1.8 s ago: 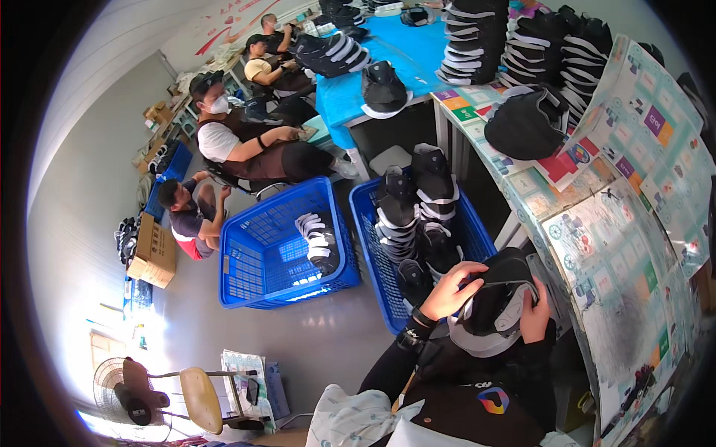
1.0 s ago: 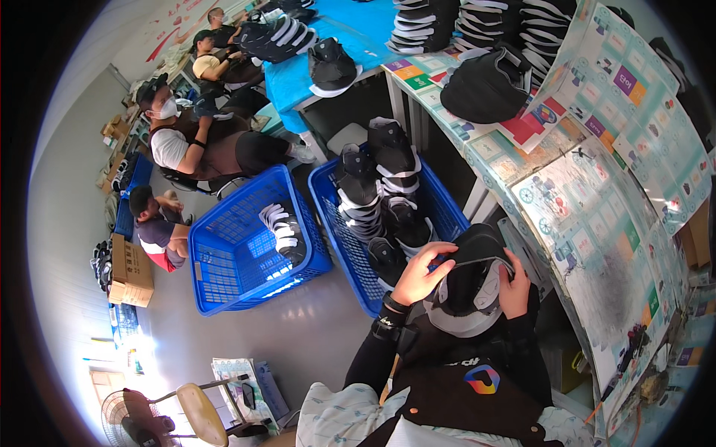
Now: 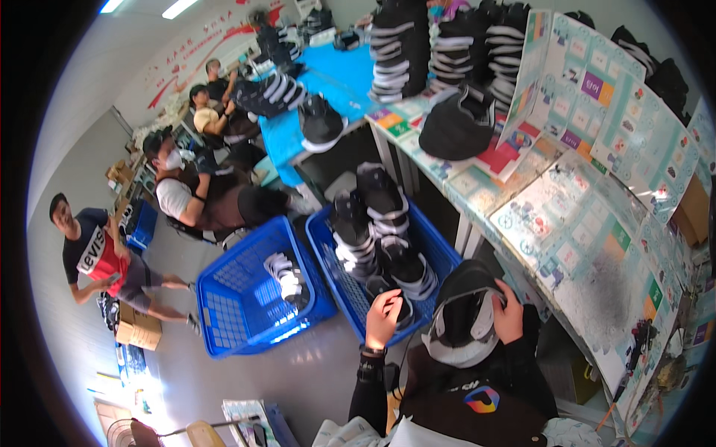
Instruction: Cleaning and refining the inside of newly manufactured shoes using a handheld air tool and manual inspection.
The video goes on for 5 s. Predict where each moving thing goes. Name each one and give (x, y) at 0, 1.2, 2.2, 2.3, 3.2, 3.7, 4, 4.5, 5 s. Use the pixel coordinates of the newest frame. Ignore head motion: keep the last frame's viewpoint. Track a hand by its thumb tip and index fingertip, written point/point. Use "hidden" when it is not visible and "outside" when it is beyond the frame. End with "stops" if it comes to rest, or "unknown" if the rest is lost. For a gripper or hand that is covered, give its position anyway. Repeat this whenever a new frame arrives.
black shoe upper with white lining: (463, 313) (466, 318) (477, 318) (475, 318) (458, 308) (453, 311) (454, 309) (451, 323) (458, 323)
left hand: (399, 298)/(397, 288) (404, 303)/(399, 295) (421, 319)/(420, 316) (418, 319)/(416, 315) (357, 307)/(283, 296) (374, 259)/(339, 235) (427, 284)/(426, 271) (438, 304)/(437, 292) (441, 295)/(441, 294)
right hand: (496, 295)/(499, 280) (498, 298)/(501, 284) (512, 299)/(518, 285) (512, 300)/(517, 286) (491, 286)/(496, 271) (485, 291)/(489, 276) (487, 288)/(490, 272) (478, 301)/(480, 287) (492, 299)/(489, 291)

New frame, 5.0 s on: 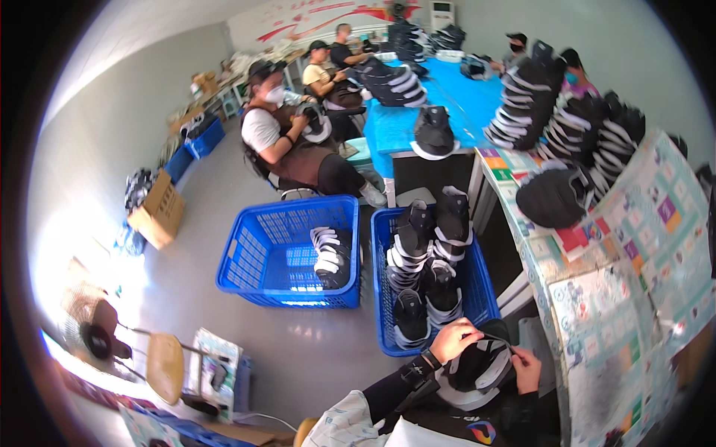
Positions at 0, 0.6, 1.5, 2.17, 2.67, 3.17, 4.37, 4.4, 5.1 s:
black shoe upper with white lining: (477, 364) (483, 341) (470, 373) (489, 351) (521, 321) (606, 331) stops
air spray gun with red knobs: (613, 440) (613, 440) (613, 440) (613, 440) (613, 440) (622, 445) (628, 385) stops
left hand: (479, 333)/(478, 332) (460, 431)/(499, 351) (470, 328)/(465, 335) (483, 306)/(494, 314) (498, 290)/(501, 282) (608, 285)/(606, 289) (615, 296)/(611, 284) stops
right hand: (513, 356)/(513, 348) (518, 339)/(517, 342) (508, 349)/(505, 350) (535, 338)/(542, 328) (514, 351)/(520, 339) (600, 441)/(614, 440) (611, 393)/(617, 385) (615, 392)/(623, 384) (616, 399)/(619, 389)

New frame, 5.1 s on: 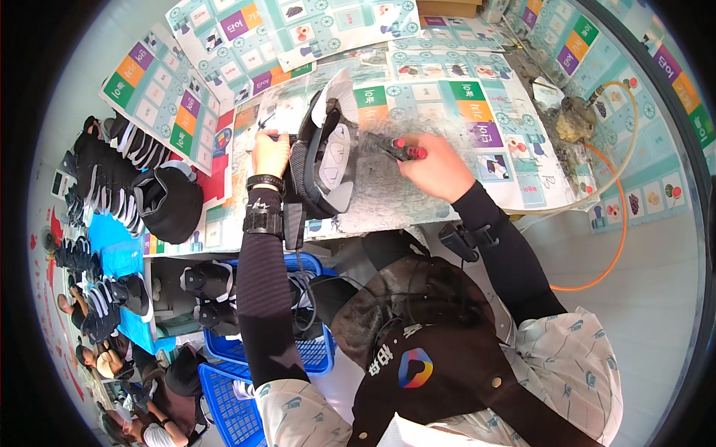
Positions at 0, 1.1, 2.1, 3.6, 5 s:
black shoe upper with white lining: (323, 151) (321, 113) (314, 137) (293, 208) (315, 179)
air spray gun with red knobs: (394, 149) (368, 138) (376, 152) (361, 196) (365, 158)
left hand: (285, 129)/(274, 129) (281, 98)/(282, 103) (272, 122)/(277, 126) (244, 170)/(251, 165) (274, 141)/(279, 148)
right hand: (409, 159)/(400, 147) (380, 148)/(373, 138) (390, 167)/(384, 157) (374, 206)/(368, 183) (381, 171)/(385, 170)

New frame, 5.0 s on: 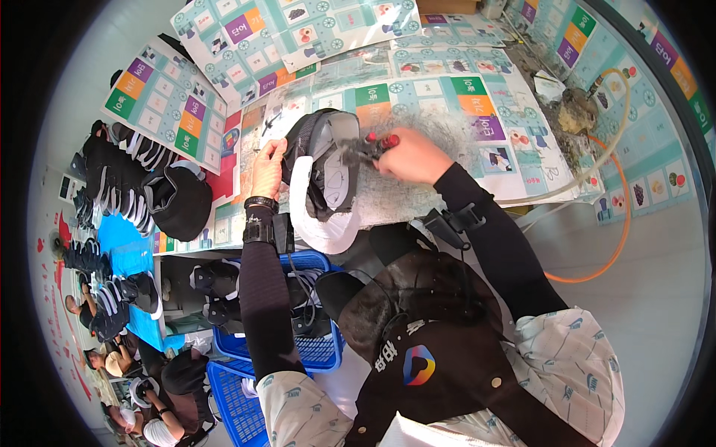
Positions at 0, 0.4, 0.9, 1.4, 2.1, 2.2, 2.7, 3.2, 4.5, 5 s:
black shoe upper with white lining: (322, 174) (322, 176) (324, 174) (328, 175) (343, 164) (327, 189) (292, 140) (342, 154) (280, 84) (297, 124)
air spray gun with red knobs: (367, 148) (372, 171) (385, 175) (397, 170) (463, 114) (438, 117) (480, 136) (414, 154) (435, 127) (395, 156)
left hand: (282, 138)/(287, 145) (284, 138)/(289, 146) (285, 137)/(289, 142) (286, 138)/(291, 146) (367, 117)/(349, 111) (339, 142)/(330, 137) (230, 127)/(225, 128) (355, 102)/(342, 98) (346, 67)/(339, 64) (327, 117)/(321, 108)
right hand: (385, 163)/(389, 162) (391, 188)/(389, 186) (398, 191)/(401, 187) (400, 184)/(407, 187) (469, 133)/(457, 113) (452, 140)/(435, 121) (484, 156)/(470, 137) (422, 167)/(420, 157) (444, 151)/(431, 138) (399, 173)/(403, 158)

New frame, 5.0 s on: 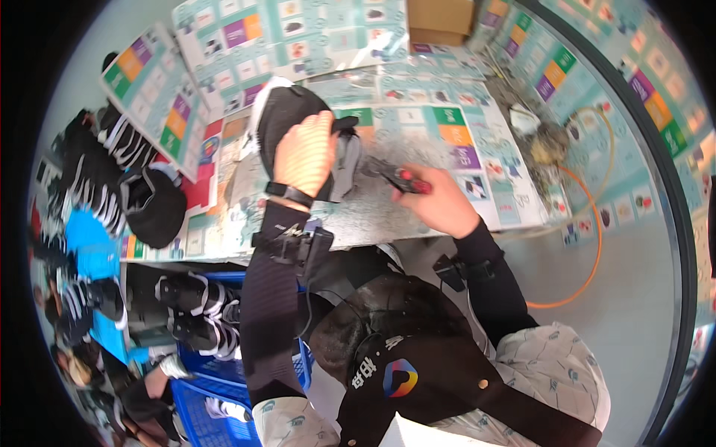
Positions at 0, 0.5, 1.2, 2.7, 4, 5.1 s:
black shoe upper with white lining: (304, 132) (317, 132) (293, 170) (287, 188) (286, 187) (288, 180)
air spray gun with red knobs: (397, 177) (390, 188) (384, 200) (380, 228) (383, 220) (379, 215)
left hand: (334, 130)/(330, 120) (340, 144)/(338, 120) (319, 206)/(311, 190) (313, 224)/(308, 213) (314, 225)/(306, 212) (315, 214)/(307, 202)
right hand: (400, 192)/(403, 179) (405, 196)/(395, 189) (393, 215)/(388, 205) (387, 246)/(376, 230) (393, 237)/(397, 237) (387, 223)/(388, 216)

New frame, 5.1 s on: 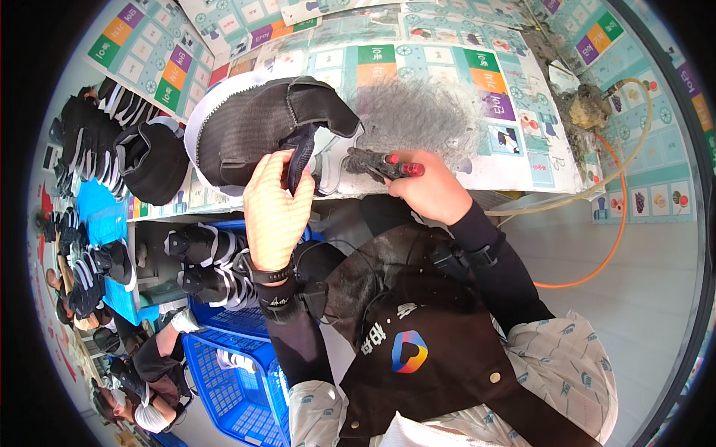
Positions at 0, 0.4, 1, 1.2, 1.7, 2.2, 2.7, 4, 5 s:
black shoe upper with white lining: (272, 132) (264, 119) (285, 127) (288, 142) (293, 129) (304, 171) (325, 99) (331, 100) (333, 99)
air spray gun with red knobs: (380, 167) (440, 124) (485, 122) (485, 122) (485, 122) (485, 122) (472, 101) (452, 138) (443, 155)
left hand: (305, 168)/(296, 155) (228, 124)/(222, 121) (209, 159)/(211, 148) (207, 168)/(207, 153) (204, 156)/(213, 145) (218, 158)/(223, 142) (289, 68)/(289, 78) (308, 63)/(301, 83) (308, 64)/(298, 84)
right hand: (391, 175)/(393, 167) (445, 141)/(448, 123) (374, 104)/(370, 119) (374, 110)/(362, 132) (365, 186)/(358, 139) (427, 94)/(445, 65) (471, 120)/(482, 109) (440, 161)/(437, 149) (438, 171)/(439, 163)

